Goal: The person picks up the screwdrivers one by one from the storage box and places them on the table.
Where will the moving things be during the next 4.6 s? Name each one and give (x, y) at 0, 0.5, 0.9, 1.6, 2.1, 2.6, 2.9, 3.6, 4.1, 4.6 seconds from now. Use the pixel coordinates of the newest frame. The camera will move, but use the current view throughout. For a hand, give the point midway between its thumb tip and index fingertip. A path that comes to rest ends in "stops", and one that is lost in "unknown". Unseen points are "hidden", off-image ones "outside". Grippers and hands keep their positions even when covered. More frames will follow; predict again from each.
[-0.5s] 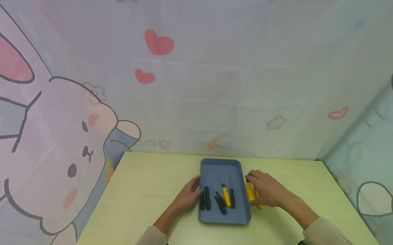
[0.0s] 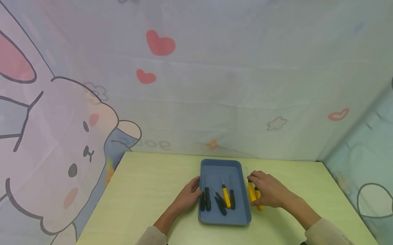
yellow-handled screwdriver: (251, 188) (253, 187) (255, 188) (257, 187) (258, 188) (260, 189) (261, 190) (263, 192) stops
right hand: (245, 187) (247, 186) (248, 186) (250, 186) (251, 187) (253, 187) (254, 188) (256, 190) (257, 193) (256, 194)

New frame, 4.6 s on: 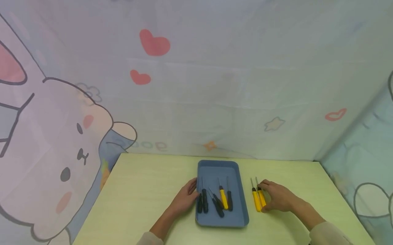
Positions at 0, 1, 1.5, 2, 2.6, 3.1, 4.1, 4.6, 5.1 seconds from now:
right hand: (254, 195) (254, 195) (254, 195) (254, 195) (252, 190) (246, 188) (239, 185) (236, 186) (233, 187)

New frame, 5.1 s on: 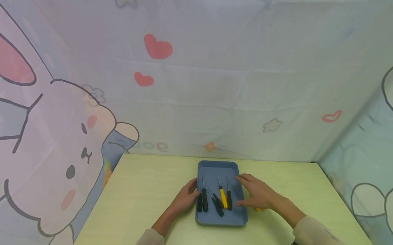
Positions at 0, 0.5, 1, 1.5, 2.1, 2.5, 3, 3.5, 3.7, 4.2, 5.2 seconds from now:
right hand: (232, 186) (229, 188) (227, 190) (226, 191) (226, 193) (225, 194) stops

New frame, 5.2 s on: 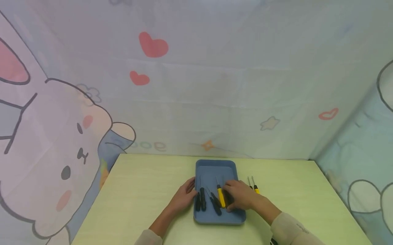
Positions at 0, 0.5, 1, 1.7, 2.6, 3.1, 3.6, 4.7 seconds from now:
black-handled screwdriver: (225, 195) (225, 195) (225, 195) (225, 194) (227, 193) (231, 193) (231, 191) (239, 187)
yellow-handled screwdriver: (220, 194) (220, 194) (220, 194) (220, 194) (222, 193) (227, 193) (235, 194) (235, 194)
right hand: (222, 195) (222, 195) (222, 195) (221, 194) (223, 194) (225, 192) (227, 190) (233, 186)

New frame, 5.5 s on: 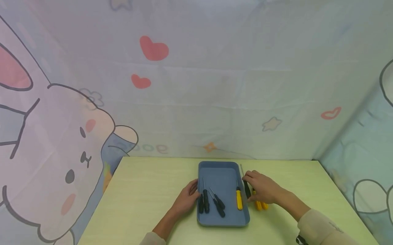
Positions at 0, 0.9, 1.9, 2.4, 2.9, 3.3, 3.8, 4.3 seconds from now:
black-handled screwdriver: (246, 186) (251, 185) (260, 182) (262, 183) (265, 187) (266, 190) (267, 194) (267, 195)
right hand: (241, 186) (245, 185) (254, 182) (257, 183) (259, 186) (261, 190) (261, 194) (261, 195)

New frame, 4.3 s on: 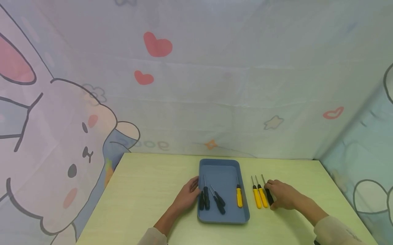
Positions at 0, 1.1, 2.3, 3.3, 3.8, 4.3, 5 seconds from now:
black-handled screwdriver: (268, 193) (268, 192) (272, 200) stops
right hand: (262, 193) (262, 194) (259, 192) (248, 178) (242, 177) (238, 179) (234, 182)

